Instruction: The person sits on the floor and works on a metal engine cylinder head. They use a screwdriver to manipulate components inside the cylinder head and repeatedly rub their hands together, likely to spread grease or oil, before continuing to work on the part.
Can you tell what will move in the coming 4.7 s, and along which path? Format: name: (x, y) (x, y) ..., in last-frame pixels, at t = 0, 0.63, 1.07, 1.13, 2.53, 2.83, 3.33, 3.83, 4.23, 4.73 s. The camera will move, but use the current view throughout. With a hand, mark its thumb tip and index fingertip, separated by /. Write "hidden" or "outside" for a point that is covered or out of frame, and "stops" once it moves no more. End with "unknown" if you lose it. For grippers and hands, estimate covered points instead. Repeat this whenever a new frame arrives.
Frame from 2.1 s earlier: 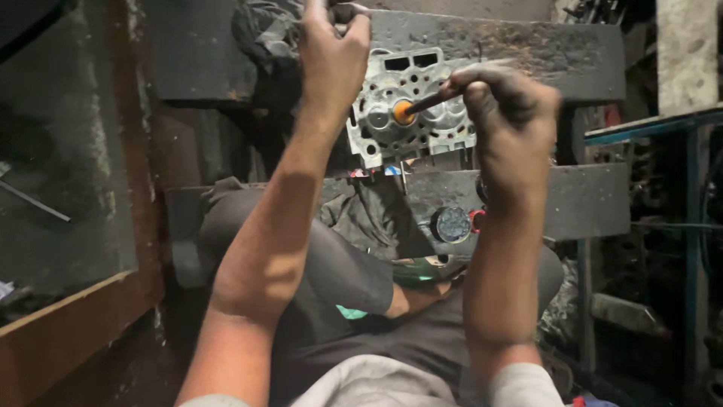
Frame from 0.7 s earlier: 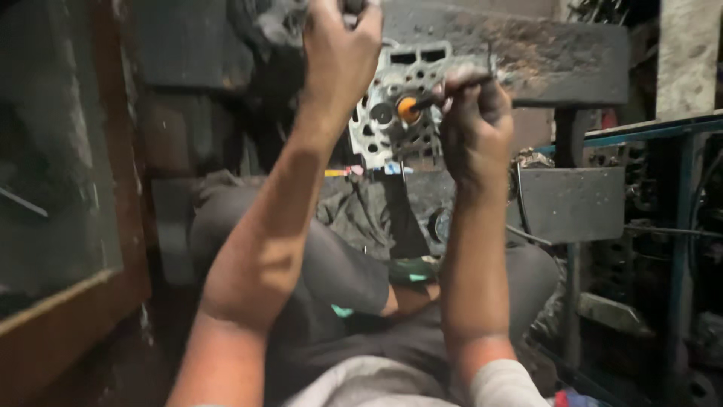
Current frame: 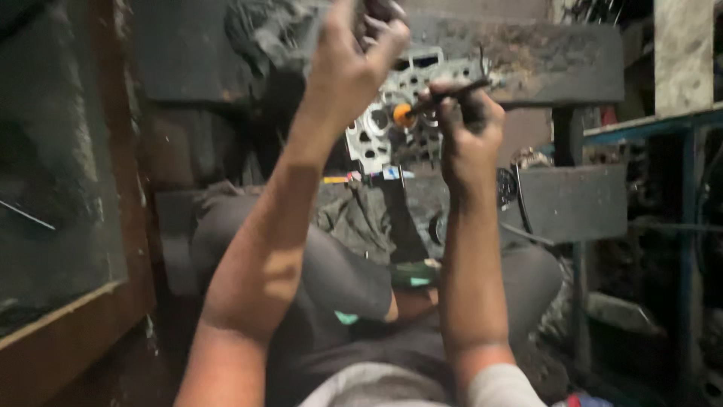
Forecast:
dark lapping stick with orange suction cup: (441, 97) (474, 85) hidden hidden (459, 78) (466, 71) (453, 77) (461, 79) stops
steel engine valve: (395, 128) hidden hidden hidden hidden hidden hidden (450, 140) hidden hidden
left hand: (403, 24)/(400, 12) (481, 96)/(478, 76) unknown
right hand: (439, 97)/(447, 82) (478, 246)/(484, 216) (456, 265)/(461, 219) (456, 267)/(460, 218) (427, 175)/(429, 106) (420, 173)/(424, 106) (424, 175)/(428, 106) (450, 183)/(459, 102) (407, 167)/(423, 106) (415, 204)/(414, 170)

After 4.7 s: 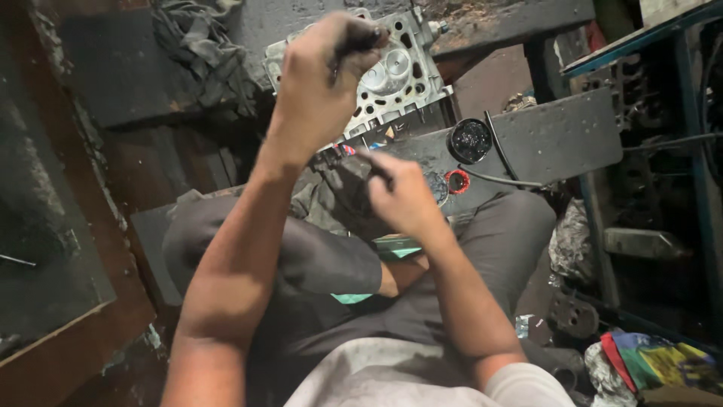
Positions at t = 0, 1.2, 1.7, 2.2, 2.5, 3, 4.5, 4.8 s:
dark lapping stick with orange suction cup: (364, 42) (344, 69) (379, 44) (367, 55) (372, 58) (373, 73) (347, 92) (365, 65)
steel engine valve: hidden (326, 100) (339, 82) (337, 93) (338, 90) (344, 112) hidden (334, 97)
left hand: (373, 52)/(365, 35) outside/(252, 1) (423, 111)/(384, 17) (359, 52)/outside (384, 87)/(379, 7) (392, 99)/(358, 16) (349, 5)/outside (356, 51)/outside
right hand: (376, 182)/(366, 148) outside/(361, 15) outside outside outside outside (371, 80)/(358, 51) (399, 18)/outside

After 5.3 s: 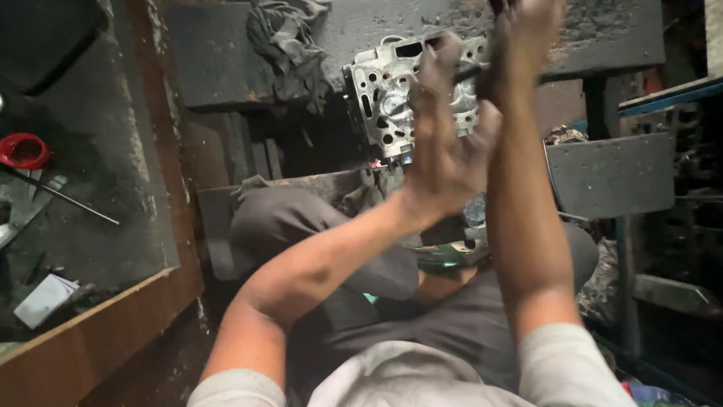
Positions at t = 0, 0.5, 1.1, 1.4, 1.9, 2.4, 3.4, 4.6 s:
dark lapping stick with orange suction cup: (465, 75) (442, 90) (453, 84) (455, 79) (452, 89) (453, 94) (457, 84) (483, 87)
left hand: (474, 103)/(433, 49) outside outside outside outside outside/(331, 5) (345, 5)/(346, 8) (358, 5)/(364, 14)
right hand: outside (479, 74)/(464, 72) (483, 51)/(480, 46) (465, 71)/(464, 66) (483, 79)/(483, 65) (449, 89)/(466, 77) (463, 65)/(469, 44) (471, 83)/(478, 67)

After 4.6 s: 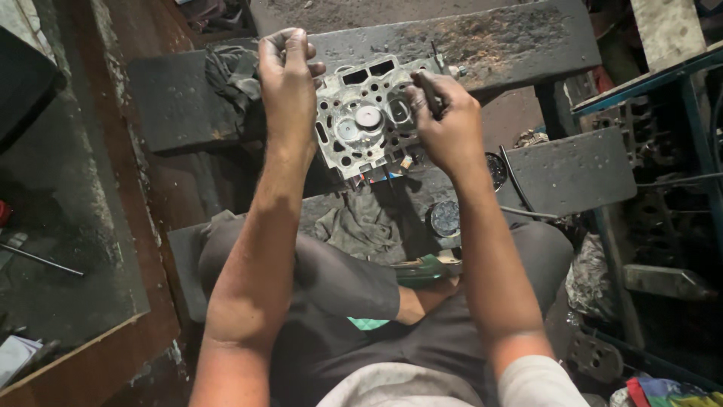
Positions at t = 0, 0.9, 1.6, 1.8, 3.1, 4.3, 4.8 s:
dark lapping stick with orange suction cup: (427, 95) (388, 130) (406, 109) (398, 107) (536, 208) (493, 213) (481, 211)
steel engine valve: (368, 116) (371, 127) (371, 108) (363, 113) (482, 190) (444, 216) (445, 196)
olive-grey ribbed rag: (360, 226) (360, 226) (360, 226) (360, 226) (379, 235) (389, 230) (397, 228)
left hand: (296, 33)/(304, 40) (296, 30)/(302, 35) (294, 29)/(300, 34) (294, 28)/(300, 34) (391, 211)/(379, 202) (423, 212)/(415, 204) (447, 194)/(440, 196)
right hand: (415, 92)/(420, 76) (362, 132)/(390, 106) (383, 109)/(401, 86) (378, 111)/(391, 86) (538, 177)/(519, 172) (472, 206)/(471, 197) (460, 195)/(461, 190)

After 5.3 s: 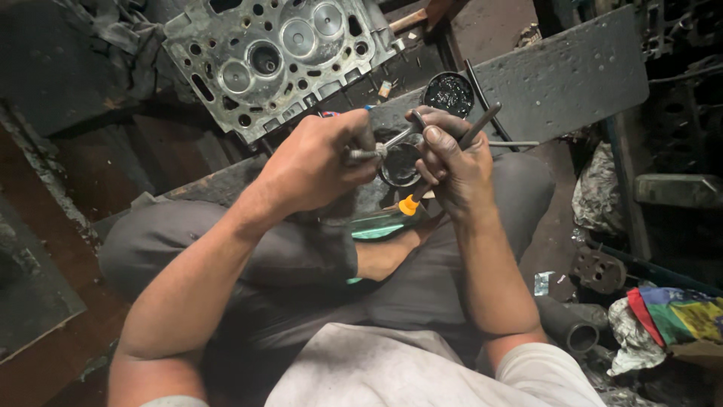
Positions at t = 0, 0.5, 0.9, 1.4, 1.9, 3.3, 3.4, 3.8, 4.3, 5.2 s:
dark lapping stick with orange suction cup: (452, 156) (437, 165) (376, 191) (384, 179) (387, 188) (422, 180) (423, 180) (451, 171) (428, 182) (484, 162)
steel engine valve: (394, 140) (389, 139) hidden hidden hidden (380, 157) (380, 156) (391, 147) (378, 142) (432, 128)
olive-grey ribbed rag: (345, 194) (349, 198) (321, 157) (306, 149) (347, 164) (338, 202) (338, 202) (346, 202) (340, 202) (333, 202)
left hand: (375, 167)/(362, 146) (383, 161)/(370, 145) (326, 98)/(312, 95) (291, 68)/(272, 65) (357, 113)/(338, 107) (371, 164)/(361, 146) (371, 165)/(360, 147) (372, 168)/(361, 151) (371, 157)/(359, 145) (360, 156)/(348, 164)
right hand: (431, 132)/(422, 120) (412, 146)/(404, 134) (352, 182)/(342, 175) (357, 184)/(354, 176) (367, 167)/(364, 165) (396, 159)/(389, 144) (393, 161)/(389, 145) (429, 147)/(425, 131) (411, 148)/(400, 143) (499, 123)/(487, 116)

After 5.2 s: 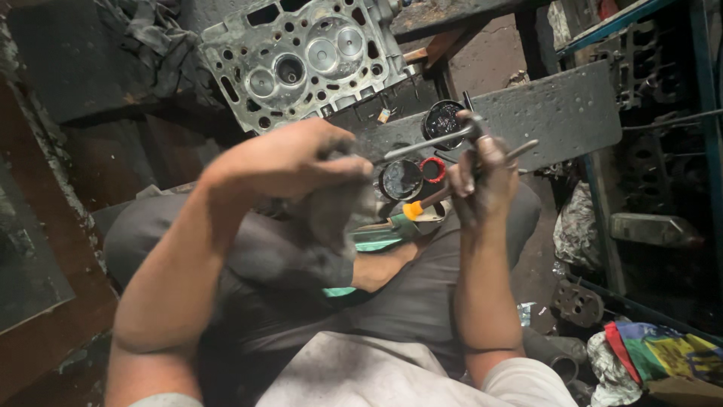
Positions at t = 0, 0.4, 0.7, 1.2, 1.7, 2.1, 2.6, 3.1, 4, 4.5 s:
dark lapping stick with orange suction cup: (472, 177) (432, 190) (415, 196) (477, 172) (368, 97) (334, 87) (333, 79) (305, 106) (319, 96) (351, 235)
steel engine valve: (427, 144) (374, 173) (363, 182) (409, 142) (314, 70) (299, 67) (304, 65) (284, 63) (286, 73) (286, 73)
olive-grey ribbed rag: (337, 203) (338, 189) (335, 206) (313, 221) (303, 195) (292, 185) (289, 191) (286, 189) (287, 191) (294, 217)
left hand: (363, 163)/(349, 171) (363, 144)/(336, 148) (377, 179)/(353, 167) (320, 225)/(320, 207) (352, 208)/(354, 208) (350, 203)/(355, 202) (349, 208)/(353, 202) (340, 221)/(351, 208) (341, 222)/(352, 206) (293, 184)/(294, 182)
right hand: (486, 142)/(476, 136) (425, 162)/(416, 156) (400, 170)/(392, 164) (467, 129)/(464, 122) (318, 85)/(321, 62) (288, 76)/(289, 51) (290, 73)/(293, 50) (287, 96)/(255, 55) (303, 91)/(277, 41) (315, 217)/(317, 199)

